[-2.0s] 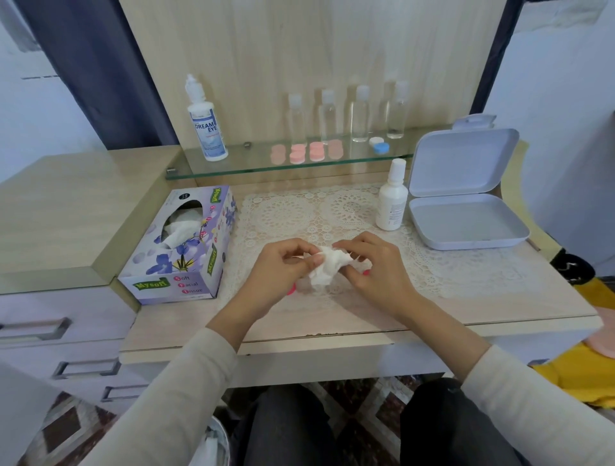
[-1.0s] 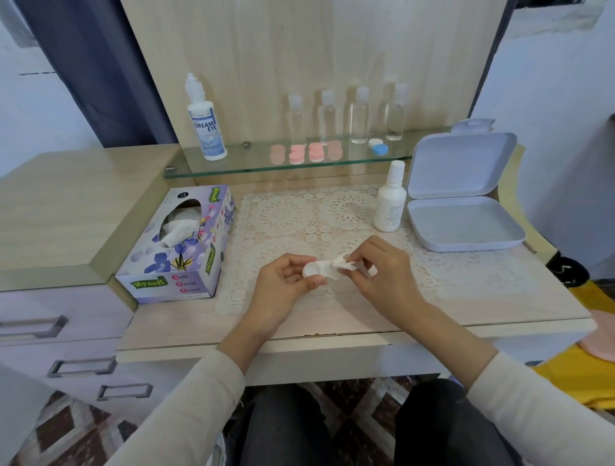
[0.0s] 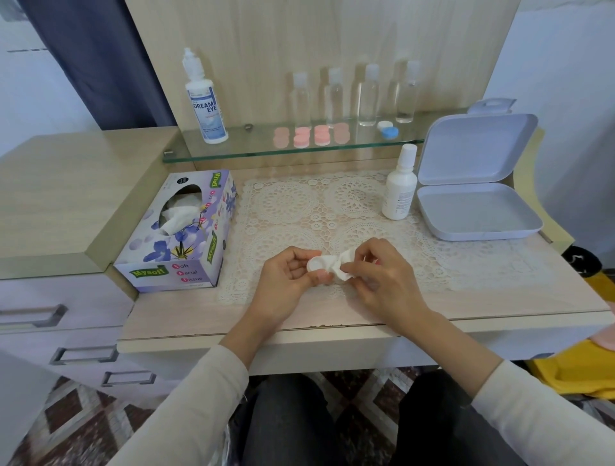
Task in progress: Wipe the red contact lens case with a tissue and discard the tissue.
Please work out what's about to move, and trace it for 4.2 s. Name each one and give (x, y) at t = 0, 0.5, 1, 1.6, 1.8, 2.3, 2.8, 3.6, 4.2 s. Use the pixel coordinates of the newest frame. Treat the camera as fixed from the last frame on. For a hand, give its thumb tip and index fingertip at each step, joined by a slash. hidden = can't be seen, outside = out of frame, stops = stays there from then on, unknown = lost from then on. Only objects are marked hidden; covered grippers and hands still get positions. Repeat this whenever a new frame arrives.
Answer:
white contact lens case base: (326, 264) (325, 264) (325, 265) (332, 267) (342, 275) (341, 273) (345, 257) (367, 239) (360, 247)
white tissue: (344, 264) (344, 264) (343, 265) (371, 253) (380, 245) (384, 240) (358, 249) (351, 262) (334, 265)
left hand: (330, 274)/(323, 256) (330, 275)/(323, 256) (330, 275)/(323, 257) (333, 276)/(325, 258) (345, 284)/(341, 265) (341, 275)/(338, 258) (343, 266)/(341, 249) (348, 254)/(345, 247) (341, 259)/(330, 257)
right hand: (346, 273)/(343, 268) (345, 274)/(345, 267) (344, 275)/(346, 268) (369, 248)/(368, 253) (381, 242)/(377, 247) (387, 245)/(382, 243) (376, 253)/(357, 249) (366, 240)/(366, 244) (365, 250)/(358, 242)

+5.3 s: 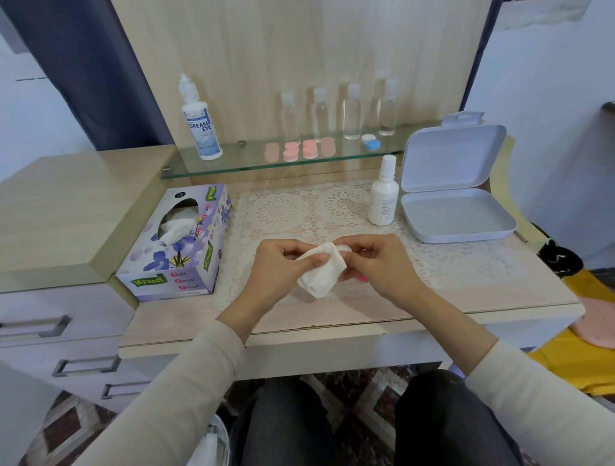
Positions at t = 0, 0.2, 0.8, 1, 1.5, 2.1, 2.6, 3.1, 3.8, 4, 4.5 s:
white contact lens case base: (336, 253) (337, 253) (336, 252) (336, 254) (322, 241) (310, 247) (322, 251) (321, 248) (321, 251) (320, 251) (320, 260)
white tissue: (321, 270) (317, 270) (324, 278) (319, 270) (315, 270) (364, 264) (349, 264) (350, 263) (348, 266) (344, 264) (355, 271)
left hand: (325, 256)/(324, 250) (317, 258)/(324, 249) (330, 263)/(324, 254) (320, 254)/(323, 253) (323, 246)/(320, 229) (303, 247)/(301, 228) (318, 249)/(319, 234) (317, 244)/(317, 230) (315, 245)/(317, 236) (319, 249)/(321, 239) (320, 248)/(323, 255)
right hand: (338, 254)/(328, 245) (343, 252)/(333, 242) (339, 254)/(330, 244) (340, 254)/(331, 244) (318, 256)/(328, 261) (351, 251)/(356, 246) (333, 252)/(337, 244) (334, 254)/(336, 242) (332, 259)/(334, 244) (327, 252)/(349, 252) (342, 259)/(334, 245)

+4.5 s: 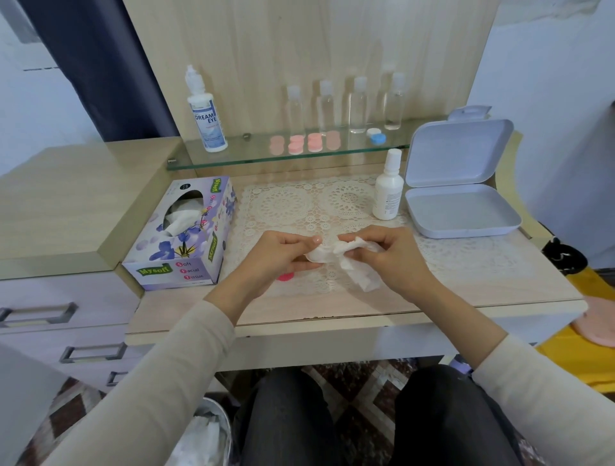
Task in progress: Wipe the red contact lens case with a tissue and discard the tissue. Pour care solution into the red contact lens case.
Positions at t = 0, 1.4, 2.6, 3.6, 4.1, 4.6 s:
white contact lens case base: (324, 253) hidden hidden (326, 267) stops
white tissue: (358, 263) (288, 279) (211, 450) (205, 435) stops
left hand: (323, 240)/(327, 248) (230, 277)/(234, 264) outside (83, 461)/(91, 444) (178, 312)/(182, 301) (306, 275)/(290, 247)
right hand: (345, 252)/(338, 238) (277, 275)/(272, 278) (171, 434)/(178, 443) (106, 428)/(116, 410) (189, 310)/(191, 299) (358, 238)/(356, 244)

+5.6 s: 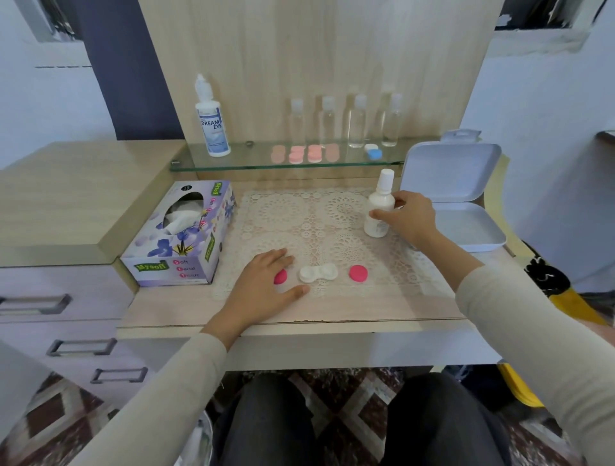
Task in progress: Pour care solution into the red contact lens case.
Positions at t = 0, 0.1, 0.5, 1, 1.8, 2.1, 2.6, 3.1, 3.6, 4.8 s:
small white solution bottle: (379, 212) (377, 219) (369, 239) (370, 245) (371, 248) (371, 248) (373, 248) (370, 246) (357, 228) (340, 249)
white bottle cap: (385, 181) (383, 185) (375, 203) (378, 211) (381, 207) (379, 210) (368, 177) (254, 251) stops
left hand: (312, 285)/(294, 250) (313, 287)/(296, 250) (307, 266)/(295, 243) (375, 210)/(391, 201) (406, 201)/(378, 201) (370, 214)/(401, 194) (382, 183)/(371, 175) (259, 259)/(257, 245) (311, 278)/(304, 257) (313, 279)/(310, 267)
right hand: (370, 210)/(383, 198) (368, 217)/(380, 206) (360, 239)/(370, 221) (363, 254)/(368, 224) (364, 255)/(368, 226) (363, 256)/(368, 226) (364, 255)/(369, 227) (361, 259)/(370, 232) (351, 246)/(351, 213) (350, 254)/(329, 229)

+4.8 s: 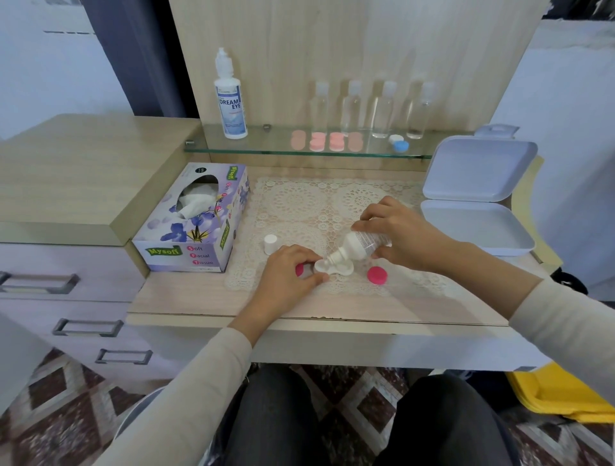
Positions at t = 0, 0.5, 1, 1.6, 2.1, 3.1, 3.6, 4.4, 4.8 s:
small white solution bottle: (360, 244) (361, 244) (361, 244) (381, 242) (385, 244) (385, 247) (394, 234) (394, 243) (395, 243)
white bottle cap: (271, 244) (271, 244) (271, 244) (271, 244) (271, 244) (271, 244) (271, 244) (271, 240) (375, 186)
left hand: (331, 274)/(328, 261) (330, 274)/(327, 261) (330, 274)/(327, 261) (329, 274)/(326, 262) (328, 275)/(325, 262) (327, 274)/(325, 262) (328, 274)/(326, 260) (270, 239)/(278, 226) (382, 192)/(380, 175)
right hand: (371, 251)/(350, 223) (370, 249)/(349, 222) (368, 248)/(348, 222) (387, 253)/(371, 221) (392, 254)/(373, 222) (391, 253)/(374, 224) (388, 251)/(387, 222) (381, 251)/(405, 218) (382, 251)/(407, 218)

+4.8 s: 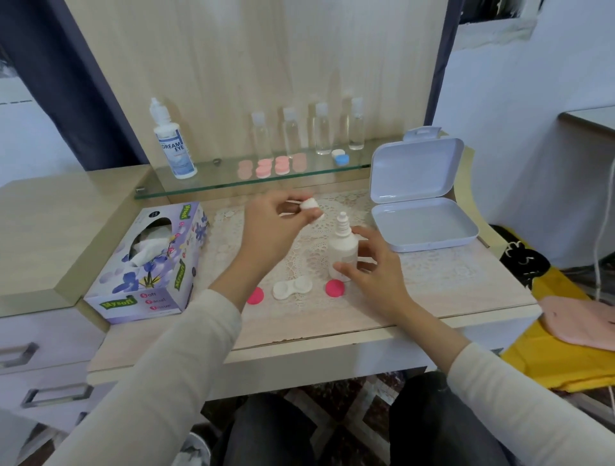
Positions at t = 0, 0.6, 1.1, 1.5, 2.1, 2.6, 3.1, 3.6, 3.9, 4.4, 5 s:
small white solution bottle: (342, 255) (345, 256) (344, 256) (343, 255) (344, 255) (343, 252) (354, 214) stops
white bottle cap: (309, 206) (342, 208) (344, 215) (343, 215) (343, 215) (343, 214) (356, 182) stops
red lens case lid: (255, 295) (255, 295) (255, 295) (255, 295) (255, 295) (255, 295) (255, 295) (256, 295) (252, 297) (271, 284) (278, 289)
left hand: (318, 209)/(313, 194) (347, 212)/(348, 191) (366, 225)/(355, 193) (354, 225)/(350, 198) (359, 225)/(339, 214) (314, 228)/(318, 216) (280, 282)/(274, 262) (265, 275)/(265, 272) (260, 302)/(260, 281) (285, 287)/(279, 272) (287, 291)/(284, 276)
right hand: (334, 264)/(348, 229) (335, 263)/(349, 227) (334, 263)/(347, 228) (334, 264)/(347, 227) (336, 264)/(345, 227) (336, 260)/(343, 223) (346, 221)/(360, 194) (351, 229)/(367, 195) (314, 282)/(303, 257) (299, 286)/(296, 274) (298, 290)/(296, 275)

